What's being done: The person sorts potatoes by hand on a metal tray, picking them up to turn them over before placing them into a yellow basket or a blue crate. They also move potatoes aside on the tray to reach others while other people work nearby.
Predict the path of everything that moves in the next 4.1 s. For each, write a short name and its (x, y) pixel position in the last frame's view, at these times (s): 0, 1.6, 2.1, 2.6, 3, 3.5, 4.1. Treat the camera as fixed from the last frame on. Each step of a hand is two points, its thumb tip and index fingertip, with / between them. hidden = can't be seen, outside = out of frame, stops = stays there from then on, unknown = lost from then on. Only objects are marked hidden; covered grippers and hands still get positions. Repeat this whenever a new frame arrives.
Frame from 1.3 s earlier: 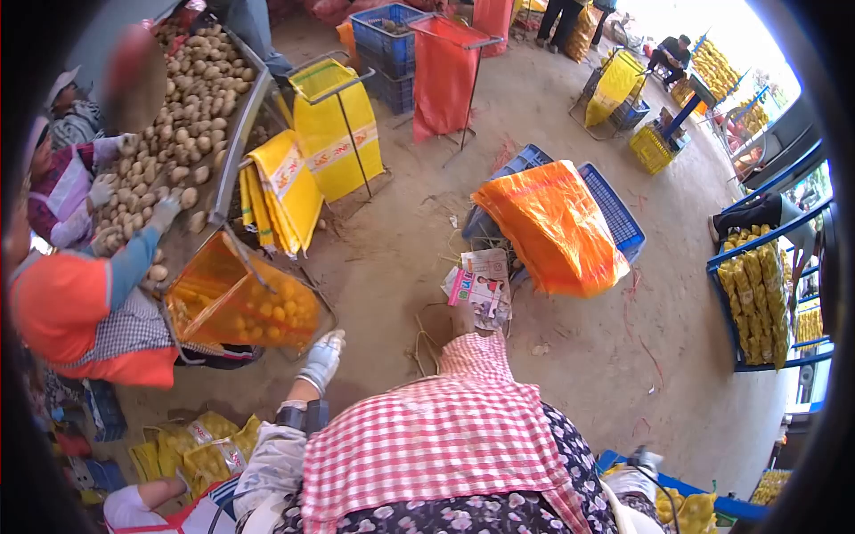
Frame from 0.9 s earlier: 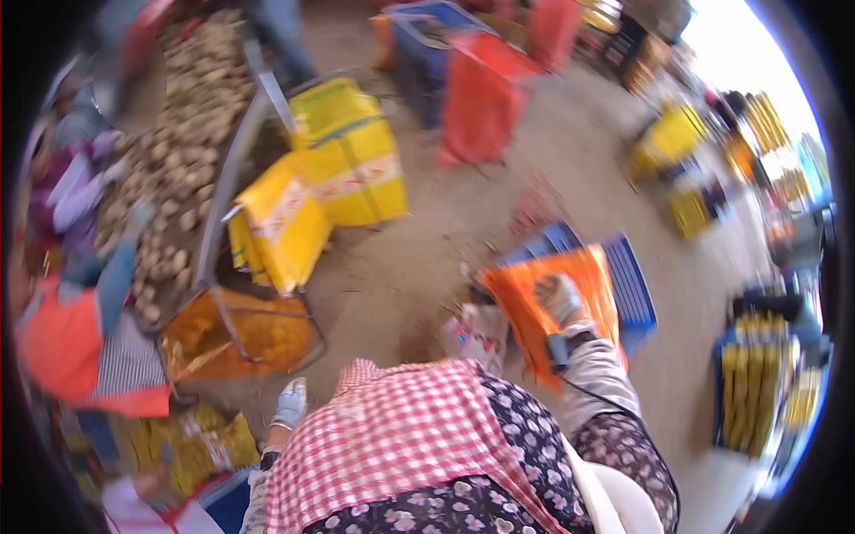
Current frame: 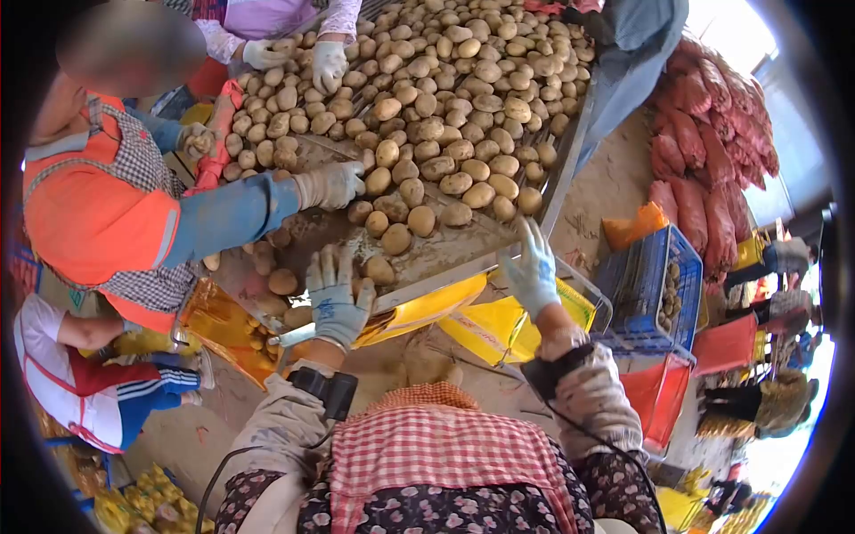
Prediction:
large oval potato: hidden (321, 186) (408, 191) hidden hidden hidden hidden
large round potato: hidden hidden hidden hidden hidden (322, 164) (384, 179)
rough oval potato: hidden hidden hidden hidden hidden (439, 170) (424, 185)
left hand: (368, 286)/(348, 249) (322, 198)/(314, 173) (343, 230)/(335, 199) (351, 231)/(344, 201) (369, 216)/(357, 182) (337, 209)/(316, 178) (356, 137)/(359, 127)
right hand: (503, 252)/(517, 220) (480, 214)/(491, 188) (439, 159)/(400, 163) (515, 156)/(506, 164) (432, 165)/(435, 159) (439, 175)/(436, 157) (423, 143)/(389, 156)

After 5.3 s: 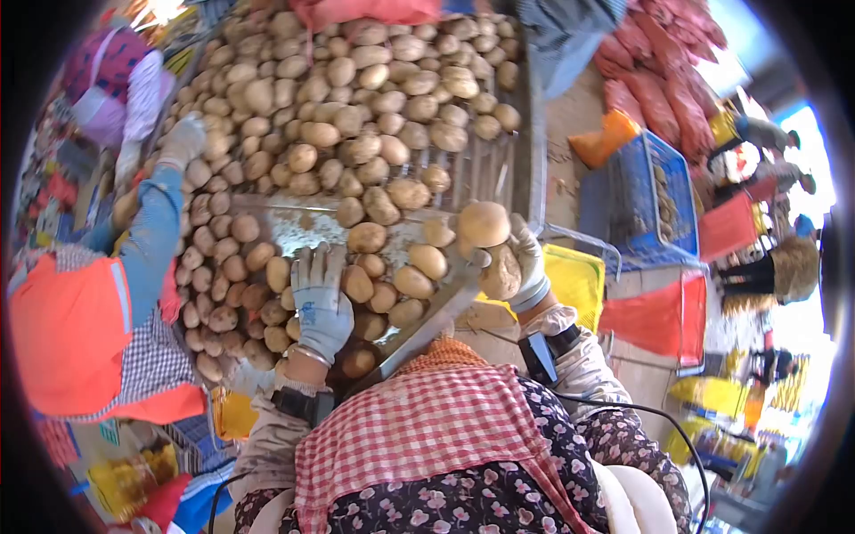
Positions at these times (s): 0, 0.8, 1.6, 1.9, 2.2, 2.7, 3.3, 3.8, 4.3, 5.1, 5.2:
large round potato: (484, 223) (555, 296) hidden hidden hidden hidden hidden hidden hidden hidden hidden
rough oval potato: (500, 272) (556, 322) hidden hidden hidden hidden hidden hidden hidden hidden hidden
round blemished potato: hidden hidden hidden hidden (381, 157) (307, 243) (510, 200) (566, 217) hidden hidden hidden
left hand: (345, 292)/(340, 252) (320, 272)/(298, 243) (298, 142)/(276, 124) (287, 130)/(277, 131) (338, 255)/(297, 219) (307, 316)/(275, 296) (334, 240)/(309, 212) (315, 209)/(297, 189) (373, 255)/(353, 223) (258, 156)/(233, 132) (256, 145)/(236, 125)
right hand: (522, 213)/(478, 210) (586, 286)/(580, 295) (398, 228)/(388, 198) (376, 146)/(370, 130) (374, 131)/(359, 144) (303, 235)/(276, 247) (548, 193)/(496, 164) (596, 212)/(552, 194) (666, 201)/(658, 191) (372, 155)/(365, 113) (354, 125)/(346, 86)

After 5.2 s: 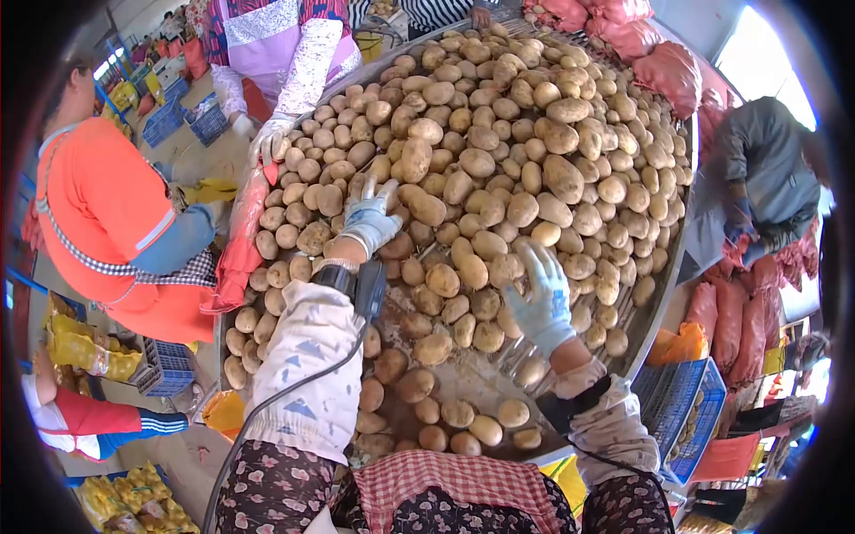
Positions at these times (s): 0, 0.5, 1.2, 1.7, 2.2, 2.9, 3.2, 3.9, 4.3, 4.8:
large oblong potato: (422, 204) (430, 242) (526, 306) (512, 311) (545, 340) (536, 441) (577, 492) hidden hidden hidden
large oblong potato: (425, 132) (425, 132) (423, 132) (521, 253) (566, 296) (554, 405) (610, 472) hidden hidden hidden
large oval potato: hidden hidden (493, 265) (493, 265) (493, 265) (515, 389) (589, 455) hidden hidden hidden
left hand: (397, 215)/(389, 177) (423, 238)/(421, 208) (437, 171)/(429, 137) (505, 251)/(519, 219) (419, 155)/(409, 131) (523, 361)/(536, 360) (589, 465)/(606, 438) (444, 368)/(450, 335) (407, 313)/(403, 286) (401, 263)/(397, 256)
right hand: (506, 286)/(523, 244) (464, 256)/(476, 222) (554, 266)/(509, 244) (554, 263)/(506, 250) (585, 300)/(555, 278) (595, 414)/(544, 388) (618, 488)/(603, 456) (570, 408)/(588, 390) (454, 305)/(451, 268) (487, 312)/(491, 303)

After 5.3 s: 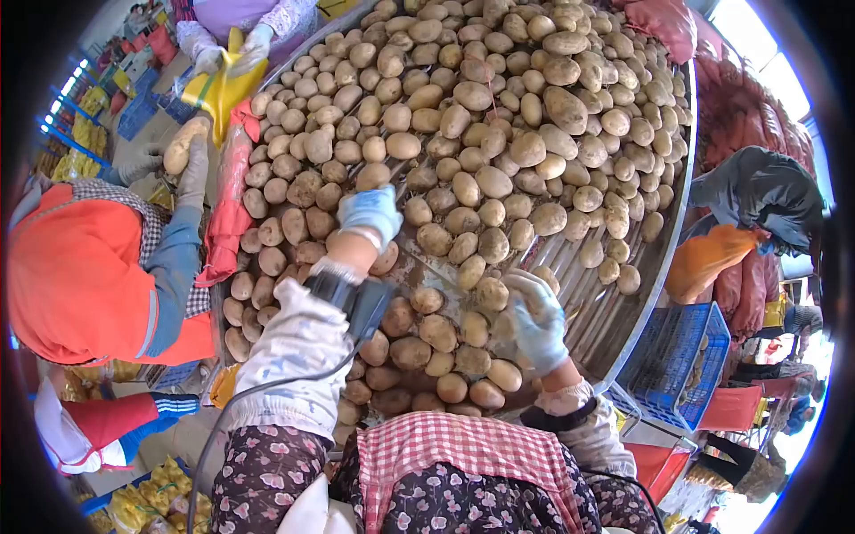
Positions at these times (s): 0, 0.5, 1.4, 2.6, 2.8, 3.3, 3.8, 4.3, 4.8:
handful of small dirty potatoes: (514, 304) (524, 304) (533, 284) (595, 420) (689, 419) hidden hidden hidden hidden
handful of small potatoes: hidden hidden hidden hidden hidden (599, 385) (624, 419) hidden hidden
left hand: (395, 215)/(384, 199) (458, 205)/(439, 168) (454, 179)/(458, 160) (415, 278)/(433, 247) (431, 300)/(443, 271) (585, 412)/(626, 384) (481, 307)/(494, 273) (491, 328)/(493, 295) (411, 324)/(386, 284)
right hand: (510, 296)/(510, 280) (532, 285)/(517, 273) (570, 273)/(538, 266) (628, 407)/(602, 392) (698, 433)/(695, 421) (621, 370)/(596, 363) (647, 407)/(634, 395) (680, 470)/(678, 454) (532, 342)/(550, 309)

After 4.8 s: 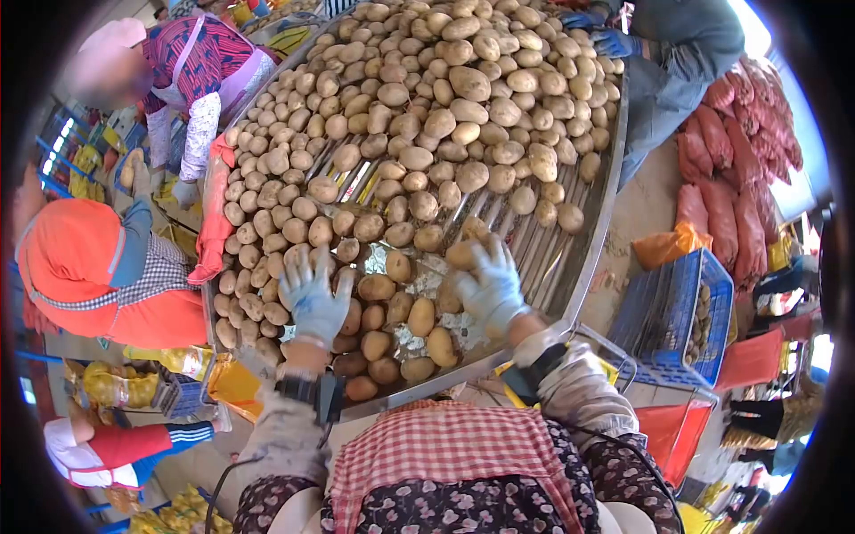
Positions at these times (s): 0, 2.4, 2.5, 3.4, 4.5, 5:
yellowish potato: hidden (455, 286) (490, 283) hidden hidden hidden
left hand: (349, 281)/(323, 248) (419, 288)/(417, 295) (382, 295)/(376, 278) (320, 343)/(302, 311) (318, 245)/(308, 227) (319, 270)/(311, 245)
right hand: (464, 283)/(474, 247) (460, 267)/(447, 259) (491, 270)/(488, 257) (371, 348)/(359, 299) (407, 296)/(407, 272) (400, 301)/(397, 262)

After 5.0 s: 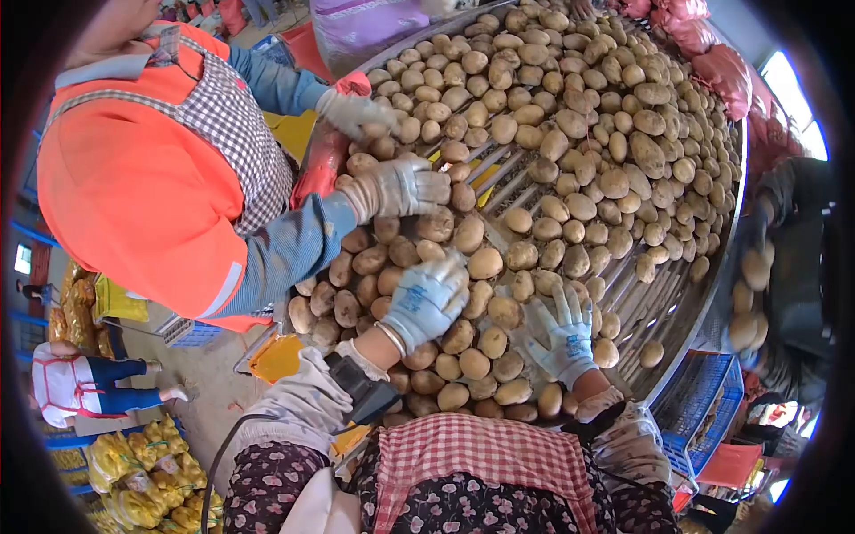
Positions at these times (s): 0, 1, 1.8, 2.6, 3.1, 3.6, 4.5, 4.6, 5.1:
large knobbly potato: hidden (571, 309) (594, 354) hidden hidden hidden hidden hidden hidden
left hand: (458, 281)/(457, 249) (436, 281)/(436, 252) (466, 317)/(450, 262) (442, 395)/(441, 356) (396, 385)/(390, 365) (413, 405)/(375, 371) (410, 389)/(382, 357) (402, 386)/(375, 357) (481, 376)/(463, 346)
right hand: (526, 339)/(537, 298) (589, 297)/(569, 282) (618, 347)/(593, 329) (548, 330)/(551, 314) (537, 400)/(540, 384) (503, 423)/(494, 406) (477, 370)/(485, 345) (480, 375)/(490, 348) (526, 359)/(504, 361)

